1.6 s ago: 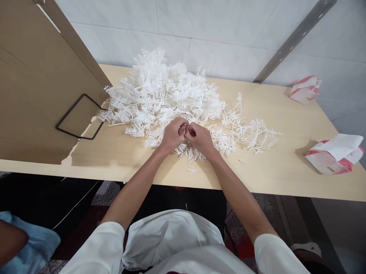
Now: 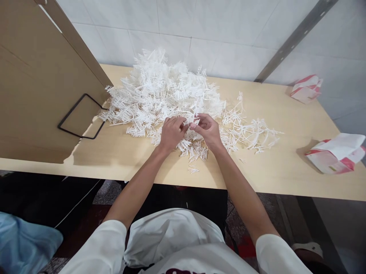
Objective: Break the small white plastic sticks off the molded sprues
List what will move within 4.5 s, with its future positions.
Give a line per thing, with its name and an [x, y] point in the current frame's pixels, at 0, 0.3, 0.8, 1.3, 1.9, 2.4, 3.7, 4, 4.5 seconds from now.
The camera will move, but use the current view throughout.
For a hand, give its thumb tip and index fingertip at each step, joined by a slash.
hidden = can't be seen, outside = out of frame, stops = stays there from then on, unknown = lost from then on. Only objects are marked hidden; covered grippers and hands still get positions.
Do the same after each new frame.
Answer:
left hand: [189, 124]/[186, 123] [190, 123]/[187, 114] [189, 122]/[188, 124] [185, 122]/[188, 124] [191, 125]/[187, 128] [191, 124]/[187, 128] [184, 131]/[190, 132] [189, 125]/[189, 126] [189, 123]/[187, 125]
right hand: [193, 123]/[196, 117] [191, 124]/[188, 120] [192, 125]/[189, 122] [192, 126]/[190, 123] [196, 128]/[195, 129] [191, 124]/[188, 123] [193, 132]/[193, 133] [192, 126]/[190, 123] [197, 123]/[196, 122]

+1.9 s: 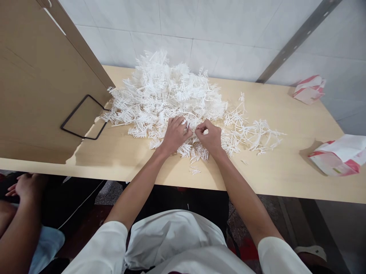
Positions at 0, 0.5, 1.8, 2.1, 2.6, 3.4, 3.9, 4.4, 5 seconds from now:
left hand: [192, 126]/[188, 129] [192, 125]/[188, 129] [186, 132]/[191, 133] [190, 126]/[190, 127] [191, 124]/[188, 126] [183, 131]/[189, 134] [186, 124]/[188, 125] [187, 124]/[188, 127] [186, 117]/[186, 118]
right hand: [197, 129]/[197, 130] [192, 125]/[189, 124] [194, 133]/[194, 134] [193, 127]/[191, 124] [198, 124]/[197, 123] [197, 131]/[194, 133] [189, 127]/[189, 126] [189, 129]/[190, 129] [197, 120]/[193, 123]

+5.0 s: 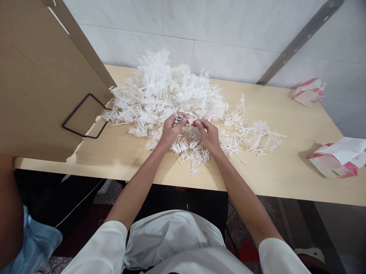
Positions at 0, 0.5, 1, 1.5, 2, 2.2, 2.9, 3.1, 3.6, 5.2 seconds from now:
left hand: [187, 118]/[187, 119] [192, 121]/[189, 126] [193, 122]/[186, 118] [193, 123]/[192, 124] [196, 126]/[191, 126] [197, 126]/[191, 122] [195, 126]/[187, 133] [197, 127]/[191, 135] [197, 125]/[195, 129] [196, 128]/[194, 132]
right hand: [198, 121]/[194, 124] [194, 125]/[190, 132] [197, 122]/[195, 117] [198, 121]/[199, 120] [197, 123]/[195, 124] [192, 127]/[191, 124] [195, 126]/[193, 126] [198, 124]/[197, 126] [202, 119]/[198, 125] [197, 125]/[198, 131]

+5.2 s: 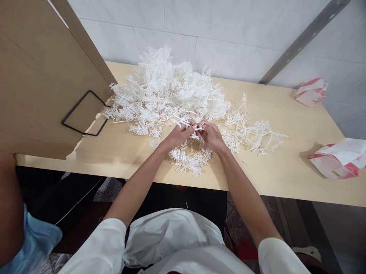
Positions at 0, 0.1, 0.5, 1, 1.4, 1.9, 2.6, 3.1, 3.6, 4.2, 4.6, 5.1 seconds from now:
left hand: [197, 127]/[195, 131] [196, 125]/[194, 128] [198, 124]/[195, 128] [201, 130]/[196, 134] [199, 125]/[195, 128] [196, 133]/[191, 136] [192, 120]/[191, 122] [194, 121]/[193, 122] [196, 124]/[193, 123] [195, 121]/[191, 121] [193, 123]/[192, 124] [188, 134]/[193, 133]
right hand: [199, 124]/[199, 130] [200, 121]/[199, 127] [196, 122]/[195, 128] [196, 130]/[198, 137] [195, 126]/[194, 130] [196, 134]/[198, 136] [196, 127]/[197, 129] [193, 126]/[192, 126] [195, 125]/[195, 124] [195, 124]/[192, 120] [193, 126]/[194, 124] [193, 135]/[195, 134]

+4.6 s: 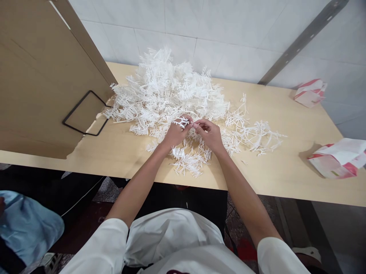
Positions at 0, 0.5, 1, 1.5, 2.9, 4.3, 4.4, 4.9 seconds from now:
left hand: [193, 124]/[192, 124] [188, 134]/[193, 133] [189, 133]/[194, 132] [192, 122]/[191, 123] [194, 127]/[194, 128] [192, 120]/[191, 117] [193, 121]/[192, 119] [194, 119]/[190, 122]
right hand: [193, 126]/[194, 125] [193, 135]/[195, 134] [197, 134]/[200, 135] [192, 126]/[192, 118] [194, 131]/[197, 134] [200, 124]/[200, 120] [196, 126]/[195, 122] [191, 128]/[191, 127]

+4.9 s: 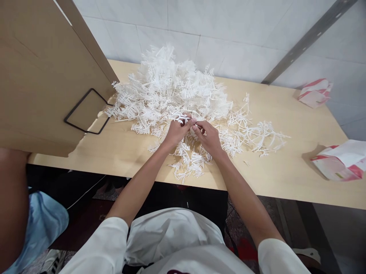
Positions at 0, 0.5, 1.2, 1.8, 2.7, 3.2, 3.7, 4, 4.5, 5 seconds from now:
white plastic branched sprue with small sticks: [188, 138] [189, 140] [188, 136] [189, 135] [197, 135] [193, 133] [195, 130] [200, 126] [194, 128] [196, 123]
left hand: [196, 118]/[191, 121] [196, 124]/[194, 128] [183, 110]/[191, 110] [195, 117]/[195, 111] [197, 121]/[194, 116] [191, 115]/[188, 122] [186, 111]/[186, 119] [184, 110]/[182, 118] [190, 113]/[193, 118] [189, 112]/[182, 116]
right hand: [193, 127]/[193, 126] [196, 129]/[199, 138] [204, 122]/[198, 119] [195, 125]/[196, 123] [210, 114]/[207, 115] [194, 126]/[197, 114] [204, 121]/[198, 119] [214, 118]/[218, 103] [208, 116]/[207, 115] [219, 120]/[213, 113]

